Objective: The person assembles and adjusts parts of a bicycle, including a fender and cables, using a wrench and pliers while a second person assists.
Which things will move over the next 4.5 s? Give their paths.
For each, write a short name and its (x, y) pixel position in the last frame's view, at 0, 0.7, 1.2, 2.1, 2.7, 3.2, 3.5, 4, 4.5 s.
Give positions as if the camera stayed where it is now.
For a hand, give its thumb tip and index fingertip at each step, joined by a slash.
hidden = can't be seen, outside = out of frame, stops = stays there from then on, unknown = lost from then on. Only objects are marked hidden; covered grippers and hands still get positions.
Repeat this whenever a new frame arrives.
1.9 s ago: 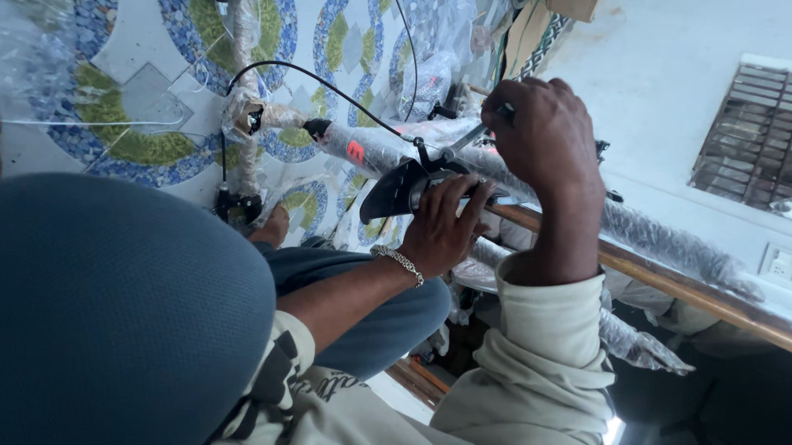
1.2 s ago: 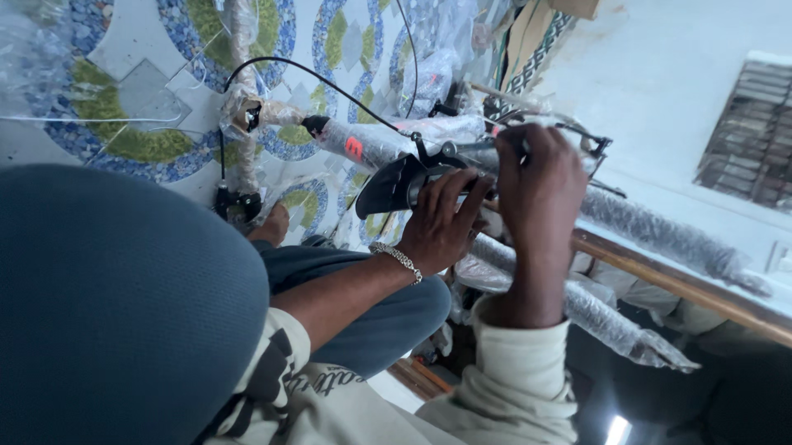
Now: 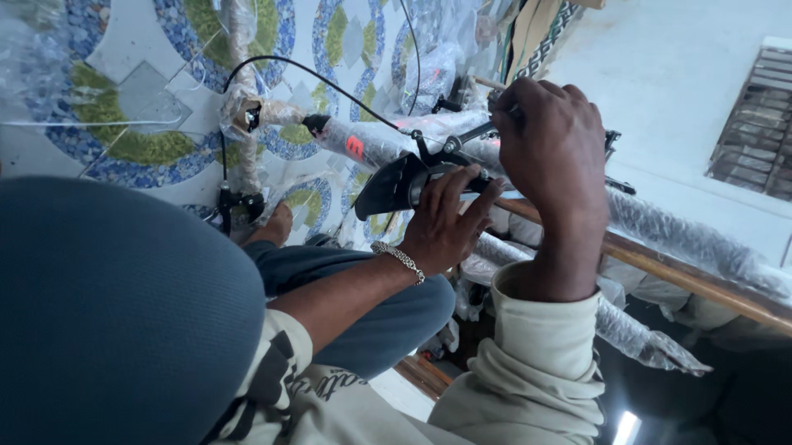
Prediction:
metal wrench: (478, 131) (479, 158) (480, 137) (464, 165) (453, 162) (444, 130) (436, 127) (444, 132) (453, 137)
left hand: (486, 222)/(498, 185) (475, 220)/(493, 188) (483, 215)/(498, 182) (459, 212)/(456, 166) (451, 207)/(445, 164) (459, 209)/(469, 172) (465, 209)/(470, 171) (456, 208)/(449, 159) (447, 207)/(468, 173)
right hand: (499, 114)/(510, 112) (498, 156)/(508, 164) (503, 130)/(510, 132) (481, 162)/(485, 174) (450, 180)/(462, 167) (475, 129)/(463, 119) (460, 112)/(458, 102) (456, 160)/(466, 169) (477, 126)/(477, 118)

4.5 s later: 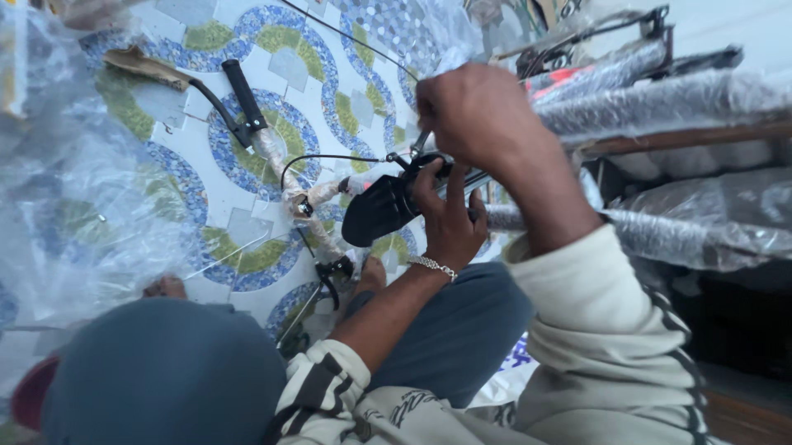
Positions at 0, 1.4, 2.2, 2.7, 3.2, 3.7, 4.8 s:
metal wrench: (422, 138) (428, 155) hidden hidden hidden hidden hidden
black cable housing: hidden hidden hidden hidden (435, 226) (434, 169) (556, 291)
left hand: (474, 195)/(463, 157) (497, 204)/(448, 160) (490, 172)/(463, 144) (326, 148)/(315, 130) (322, 223)/(319, 209) (294, 211)/(286, 197) (497, 341)/(539, 306)
right hand: (436, 118)/(433, 111) (436, 138)/(449, 136) (425, 134)/(434, 131) (540, 335)/(538, 323) (351, 328)/(348, 320) (434, 218)/(452, 206) (561, 304)/(572, 301)

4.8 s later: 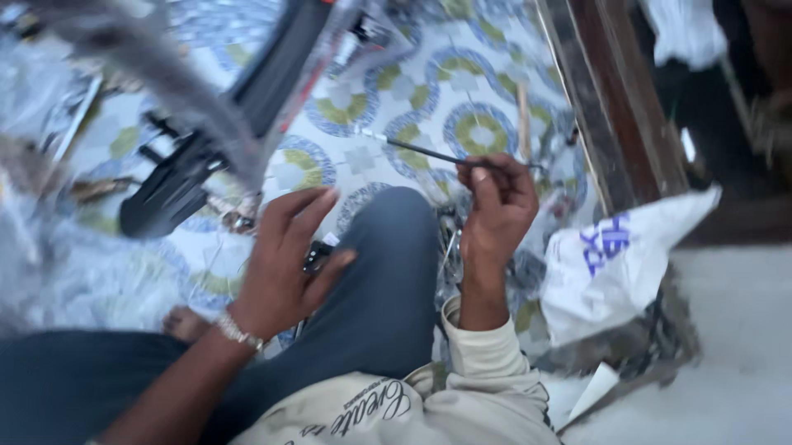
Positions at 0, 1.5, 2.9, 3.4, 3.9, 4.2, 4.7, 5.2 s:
black cable housing: (452, 159) (370, 181) (299, 185) (303, 192) (315, 204) (329, 207) (283, 242) (318, 240)
silver inner brake wire: hidden hidden (415, 227) (387, 203) (376, 218) (369, 225) (360, 238) (416, 224)
right hand: (479, 170)/(490, 158) (333, 268)/(320, 242) (645, 141)/(641, 128) (757, 134)/(682, 109) (789, 94)/(706, 86) (634, 88)/(580, 110) (352, 231)/(346, 246) (582, 119)/(558, 89)

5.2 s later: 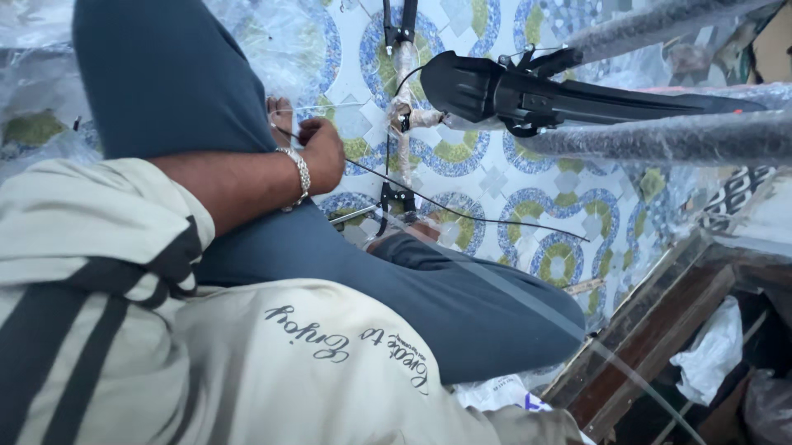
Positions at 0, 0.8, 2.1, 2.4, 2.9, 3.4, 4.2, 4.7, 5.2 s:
black cable housing: (427, 200) (372, 141) stops
silver inner brake wire: (520, 297) (328, 87) (346, 100) (344, 95) (337, 101) (339, 106) (363, 95) (385, 96) (384, 99)
left hand: (318, 163)/(313, 154) (397, 3)/(387, 14) (383, 49)/(384, 57) (381, 44)/(381, 41) (383, 49)/(376, 51) (382, 47)/(381, 49) (383, 53)/(384, 48) (389, 52)/(390, 44) (387, 61)/(394, 65)
right hand: (739, 417)/(750, 386) (326, 106)/(308, 97) (347, 85)/(336, 82) (345, 83)/(334, 82) (340, 84)/(330, 82) (340, 100)/(331, 98) (362, 98)/(357, 94) (385, 106)/(383, 107) (385, 106)/(387, 103)

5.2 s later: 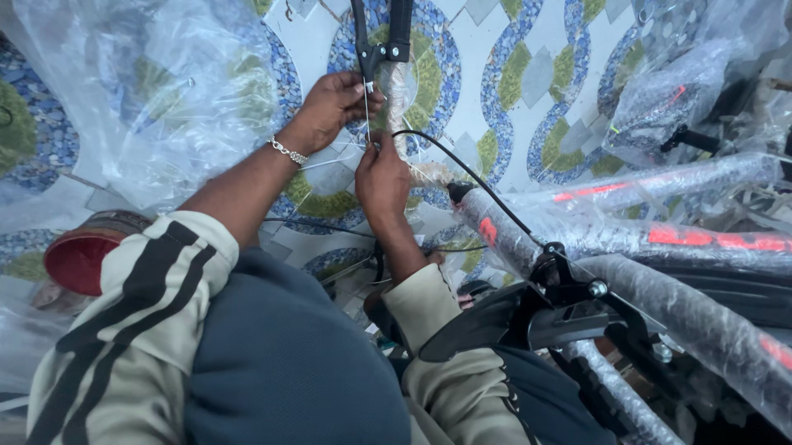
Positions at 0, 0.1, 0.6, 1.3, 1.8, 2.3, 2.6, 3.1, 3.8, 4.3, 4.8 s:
silver inner brake wire: (369, 133) (368, 132) (341, 136) (340, 138) (338, 142) (340, 137) (340, 136) (337, 143) (332, 135) (330, 128) (351, 83)
left hand: (369, 79)/(380, 80) (369, 80)/(379, 83) (359, 89)/(364, 83) (361, 94)/(362, 84) (361, 96)/(364, 81) (354, 96)/(357, 78) (355, 97)/(357, 83) (353, 98)/(353, 85) (357, 85)/(352, 79) (358, 87)/(353, 92) (365, 91)/(363, 83)
right hand: (371, 144)/(374, 134) (368, 147)/(373, 136) (370, 97)/(383, 82) (371, 87)/(370, 90) (369, 90)/(369, 91) (375, 90)/(360, 97) (376, 89)/(363, 99) (366, 91)/(362, 95) (373, 89)/(358, 100) (368, 92)/(347, 99) (371, 98)/(373, 96)

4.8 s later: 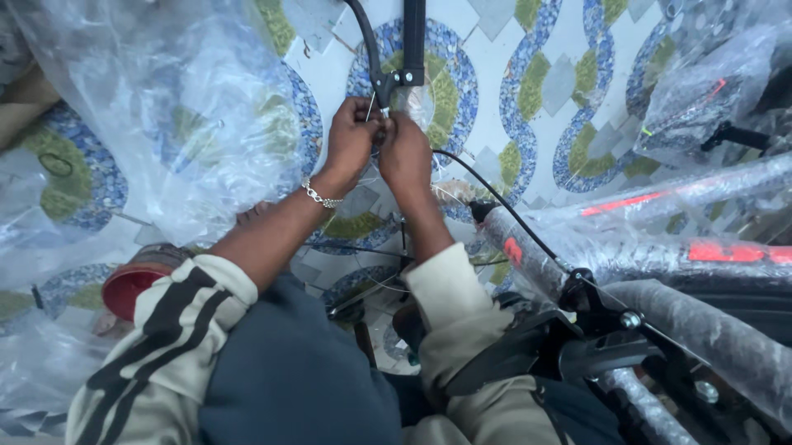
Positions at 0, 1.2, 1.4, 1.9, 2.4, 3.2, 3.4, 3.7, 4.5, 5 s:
silver inner brake wire: (369, 114) (349, 163) (351, 161) (353, 171) stops
right hand: (390, 121)/(392, 119) (386, 118)/(390, 124) (384, 118)/(382, 128) (369, 177)/(381, 167) (363, 176)/(371, 159) (359, 174)/(370, 158) (363, 170)/(374, 153) (377, 124)/(377, 114) (383, 111)/(369, 107) (382, 106)/(366, 111)

